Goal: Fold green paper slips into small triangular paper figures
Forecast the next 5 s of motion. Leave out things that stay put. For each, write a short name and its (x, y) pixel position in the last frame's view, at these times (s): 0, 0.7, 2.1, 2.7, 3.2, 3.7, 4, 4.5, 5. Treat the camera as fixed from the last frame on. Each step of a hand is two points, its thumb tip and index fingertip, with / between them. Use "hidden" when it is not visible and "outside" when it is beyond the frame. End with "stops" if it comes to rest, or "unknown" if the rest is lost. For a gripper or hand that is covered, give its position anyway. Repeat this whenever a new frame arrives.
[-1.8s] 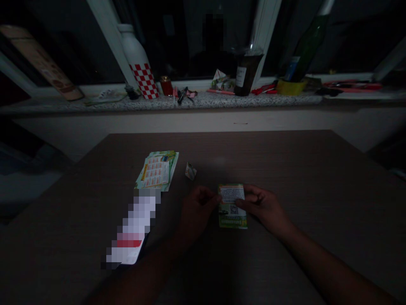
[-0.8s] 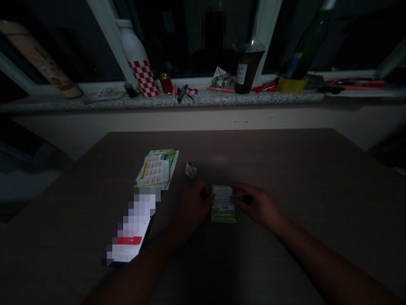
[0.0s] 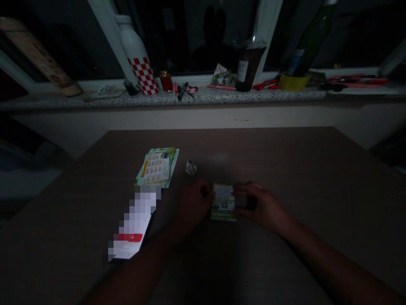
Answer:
green printed paper slip: (223, 202) (223, 203) (232, 209) (227, 209) (226, 206) (229, 205) (232, 203) (232, 198) (232, 190)
left hand: (213, 193)/(209, 194) (213, 193)/(210, 195) (228, 205)/(227, 194) (228, 202)/(224, 203) (214, 191)/(212, 195) (225, 202)/(226, 202) (231, 208)/(231, 213) (223, 206)/(225, 210) (228, 208)/(231, 205)
right hand: (236, 209)/(232, 193) (238, 220)/(233, 183) (238, 207)/(229, 192) (235, 207)/(231, 206) (238, 210)/(233, 210) (239, 205)/(236, 201) (240, 201)/(239, 200) (255, 186)/(256, 189) (237, 200)/(232, 198)

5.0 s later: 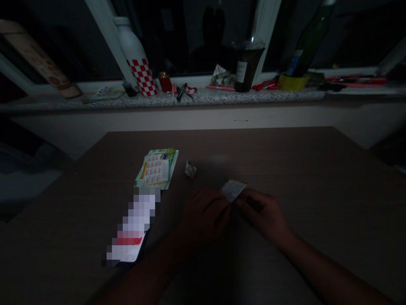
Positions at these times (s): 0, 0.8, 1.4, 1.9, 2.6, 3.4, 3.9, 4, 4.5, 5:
green printed paper slip: (232, 191) (230, 197) (232, 202) (233, 205) (227, 198) (223, 203) (230, 207) (232, 209) (231, 207) (232, 219)
left hand: (228, 210)/(231, 206) (218, 197)/(216, 185) (235, 221)/(228, 190) (235, 219)/(227, 192) (229, 211)/(228, 194) (219, 196)/(224, 195) (223, 197)/(229, 193) (220, 195)/(224, 188) (234, 222)/(230, 196) (232, 214)/(233, 204)
right hand: (237, 202)/(232, 200) (242, 198)/(238, 201) (239, 200)/(241, 206) (240, 198)/(241, 205) (239, 214)/(233, 204) (235, 220)/(229, 194) (239, 222)/(236, 202) (240, 221)/(238, 204) (237, 222)/(242, 219) (239, 215)/(238, 203)

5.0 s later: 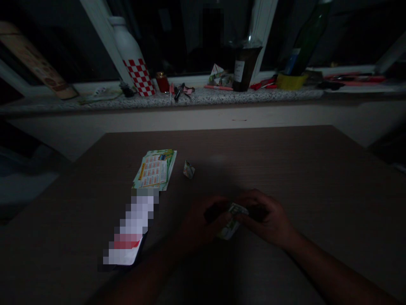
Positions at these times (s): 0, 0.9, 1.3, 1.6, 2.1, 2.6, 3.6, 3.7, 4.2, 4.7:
green printed paper slip: (231, 220) (229, 214) stops
left hand: (230, 215)/(231, 205) (224, 208)/(224, 203) (222, 206)/(224, 206) (222, 205)/(223, 206) (220, 207)/(223, 207) (220, 208)/(223, 207) (223, 215)/(226, 212) stops
right hand: (237, 216)/(236, 204) (237, 211)/(232, 206) (238, 210)/(233, 204) (237, 207)/(232, 203) (237, 207)/(232, 206) (237, 207)/(234, 205) (240, 213)/(235, 210) (241, 212)/(236, 210) (244, 212)/(240, 211) (245, 215)/(242, 214)

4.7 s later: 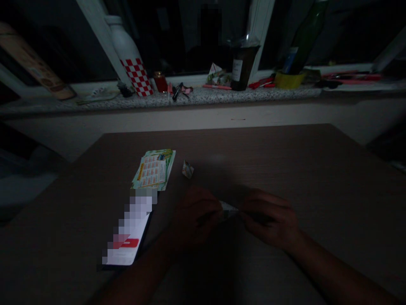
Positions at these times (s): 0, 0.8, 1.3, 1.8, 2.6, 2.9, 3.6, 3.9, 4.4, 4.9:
green printed paper slip: (227, 211) (228, 208) (228, 211) (229, 212) (231, 225) (230, 226) (227, 223) (214, 202) (222, 210) (219, 206)
left hand: (221, 214)/(224, 212) (227, 221)/(227, 226) (217, 215)/(219, 219) (228, 223)/(230, 211) (230, 220)/(232, 221) (230, 218)/(231, 221) (226, 214)/(229, 215) (209, 199)/(211, 200) (218, 201)/(217, 207) (217, 195)/(216, 200)
right hand: (243, 214)/(241, 213) (235, 227)/(232, 229) (243, 222)/(239, 224) (240, 221)/(236, 222) (237, 220)/(236, 221) (235, 218)/(235, 218) (235, 217)/(235, 218) (237, 214)/(237, 216) (234, 206)/(229, 206) (232, 205)/(232, 212)

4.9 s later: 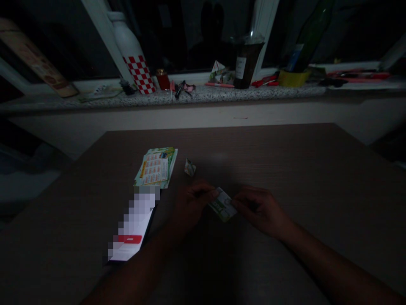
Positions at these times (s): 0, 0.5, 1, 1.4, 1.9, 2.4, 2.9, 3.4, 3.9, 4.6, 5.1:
green printed paper slip: (222, 204) (213, 196) (235, 197) (231, 195) (228, 194) (229, 194) (227, 195) (229, 205) (233, 217) (231, 220) (232, 226)
left hand: (220, 193)/(219, 199) (206, 185)/(204, 187) (219, 194)/(223, 202) (228, 204)/(225, 213) (230, 209)/(225, 202) (230, 208)/(225, 208) (225, 200)/(213, 185) (227, 211)/(227, 200) (232, 215)/(235, 212) (228, 215)/(232, 219) (230, 217)/(232, 217)
right hand: (235, 204)/(235, 210) (241, 203)/(239, 205) (241, 202)/(239, 203) (235, 209)/(233, 205) (234, 207)/(232, 201) (233, 209)/(229, 201) (237, 205)/(234, 186) (241, 208)/(238, 206) (240, 214)/(237, 212) (241, 217)/(235, 215) (240, 218)/(236, 219)

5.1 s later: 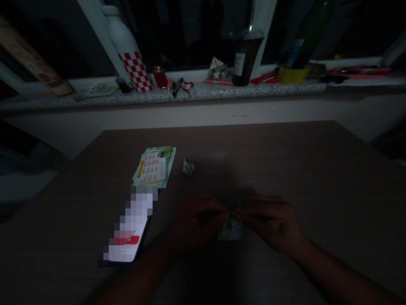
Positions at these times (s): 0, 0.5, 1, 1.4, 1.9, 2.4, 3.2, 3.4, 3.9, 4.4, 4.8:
green printed paper slip: (230, 226) (230, 221) (227, 224) (235, 211) (233, 223) (240, 231) (243, 228) (239, 216) (236, 208) (236, 198) (230, 194)
left hand: (228, 218)/(230, 217) (226, 219)/(228, 219) (222, 224)/(224, 223) (209, 209)/(210, 206) (229, 211)/(229, 216) (230, 221)/(230, 225) (232, 229)/(231, 234) (224, 222)/(228, 227) (216, 201)/(217, 211) (224, 206)/(230, 211) (231, 209)/(232, 211)
right hand: (238, 218)/(234, 219) (240, 220)/(236, 218) (235, 228)/(229, 227) (247, 209)/(243, 208) (241, 213)/(241, 214) (237, 218)/(239, 220) (243, 224)/(247, 226) (254, 218)/(256, 222) (256, 199)/(251, 196) (235, 209)/(232, 206) (236, 208)/(235, 205)

